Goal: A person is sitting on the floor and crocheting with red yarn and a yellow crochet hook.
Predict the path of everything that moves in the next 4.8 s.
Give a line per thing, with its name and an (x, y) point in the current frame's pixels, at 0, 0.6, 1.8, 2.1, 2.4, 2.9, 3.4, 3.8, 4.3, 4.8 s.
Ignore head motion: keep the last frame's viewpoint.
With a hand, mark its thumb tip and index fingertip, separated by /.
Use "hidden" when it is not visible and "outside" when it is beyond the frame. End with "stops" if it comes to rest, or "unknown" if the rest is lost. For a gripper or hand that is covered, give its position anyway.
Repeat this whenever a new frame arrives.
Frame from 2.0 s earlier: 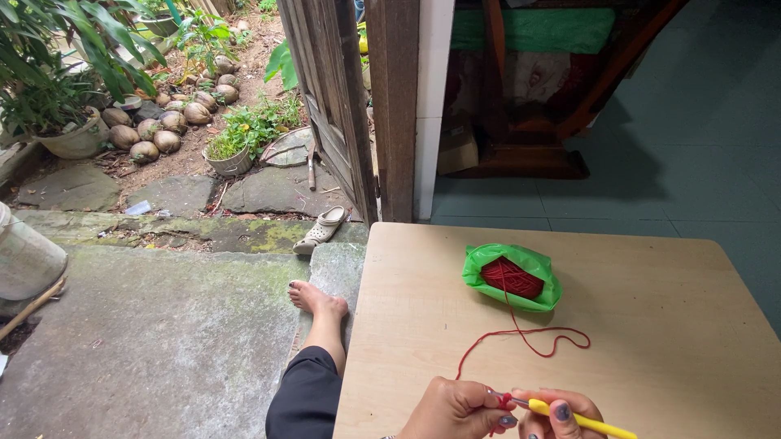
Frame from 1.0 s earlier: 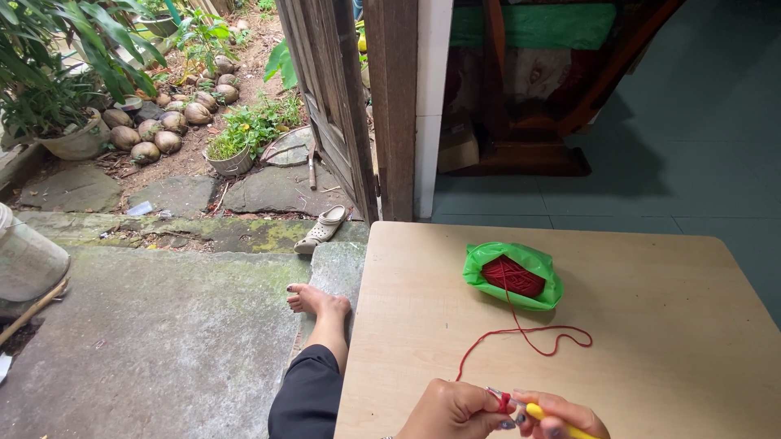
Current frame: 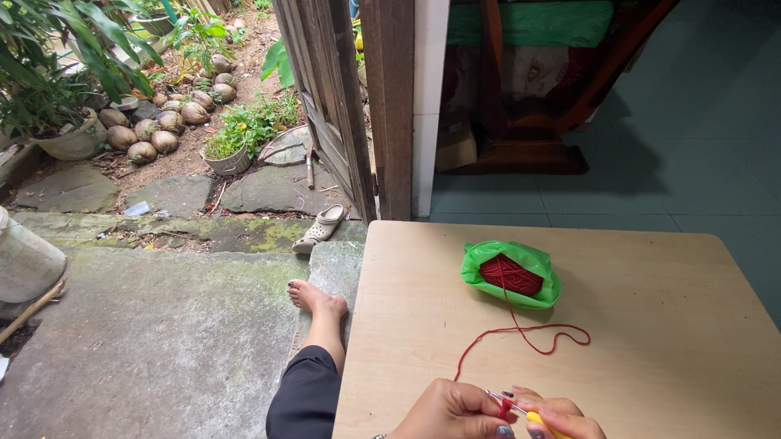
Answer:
yellow crochet hook: (537, 420) (553, 426) (544, 431) (539, 427) (545, 426) (558, 429) (558, 438) (529, 438) (566, 421) (563, 416)
red yarn crochet piece: (506, 405) (508, 406) (512, 410) (514, 403) (515, 407) (509, 418) (510, 433) (507, 437) (507, 421) (507, 410)
left hand: (506, 428)/(512, 421) (505, 422)/(512, 412) (509, 406)/(506, 403) (499, 395)/(504, 398) (521, 417)/(510, 410) (501, 436)/(510, 429) outside outside (504, 428)/(510, 420) (504, 422)/(505, 416)
right hand: (537, 428)/(536, 413) (541, 424)/(538, 405) (544, 436)/(537, 424) (546, 431)/(529, 416) (530, 430)/(537, 415) outside/(558, 420) outside/(570, 436) outside/(566, 437) (553, 416)/(544, 416) (553, 404)/(544, 406)

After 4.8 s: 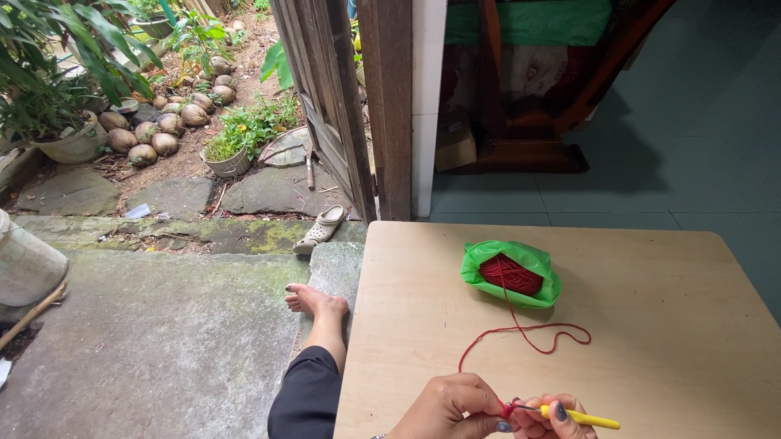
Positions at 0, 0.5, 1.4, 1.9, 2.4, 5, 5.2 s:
yellow crochet hook: (564, 415) (570, 421) (556, 424) (554, 418) (566, 414) hidden (528, 428)
red yarn crochet piece: (508, 410) (505, 403) (504, 410) (510, 395) (507, 402) (497, 400) (497, 396)
left hand: (504, 421)/(505, 415) (504, 422)/(505, 413) (511, 405)/(487, 415) (507, 384)/(498, 400) (506, 417)/(508, 407) (505, 416)/(500, 417) (510, 421)/(513, 416)
right hand: (554, 402)/(546, 405) (557, 407)/(557, 410) (547, 417)/(540, 418) (549, 417)/(548, 412) (548, 404)/(547, 400) unknown

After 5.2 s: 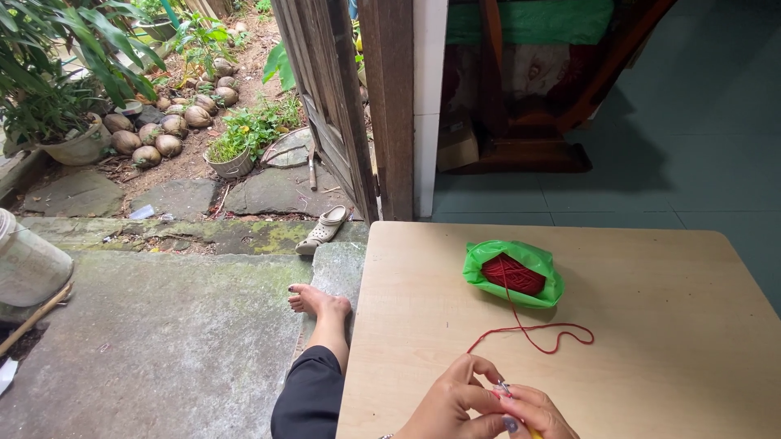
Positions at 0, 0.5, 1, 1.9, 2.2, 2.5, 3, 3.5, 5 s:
yellow crochet hook: (530, 427) (539, 424) (551, 420) (555, 416) (550, 424) (529, 396) (537, 417) (534, 415) (546, 418)
red yarn crochet piece: (499, 395) (502, 389) (503, 392) (514, 391) (514, 397) (517, 404) (515, 398) (514, 399) (502, 394)
left hand: (512, 420)/(515, 415) (514, 400)/(518, 398) (517, 410)/(519, 411) (499, 383)/(511, 363) (503, 391)/(513, 369) (511, 406)/(513, 375) (509, 401)/(507, 362) (511, 414)/(500, 355) (501, 403)/(473, 333)
right hand: (509, 422)/(501, 399) (514, 408)/(509, 394) (515, 405)/(507, 392) (527, 403)/(523, 386) (533, 408)/(518, 391) (546, 430)/(513, 395) (547, 434)/(529, 378) (549, 424)/(528, 400) (538, 416)/(535, 407)

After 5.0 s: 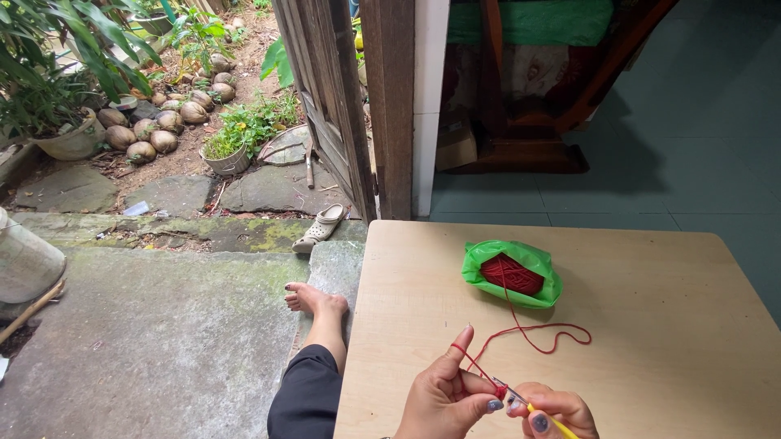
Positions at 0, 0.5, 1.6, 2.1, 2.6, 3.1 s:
yellow crochet hook: (544, 417) (535, 418) (571, 419) (578, 411) (573, 416) (534, 422)
red yarn crochet piece: (500, 393) (504, 398) (512, 410) (512, 409) (507, 396) (497, 385)
left hand: (500, 402)/(471, 332) (503, 406)/(485, 337) (505, 413)/(496, 347) (492, 404)/(498, 350) (485, 390)/(488, 343) (489, 387)/(482, 337)
right hand: (537, 415)/(533, 406) (533, 421)/(521, 401) (553, 418)/(544, 408) (552, 411)/(538, 410) (538, 407)/(525, 399) (517, 401)/(505, 393)

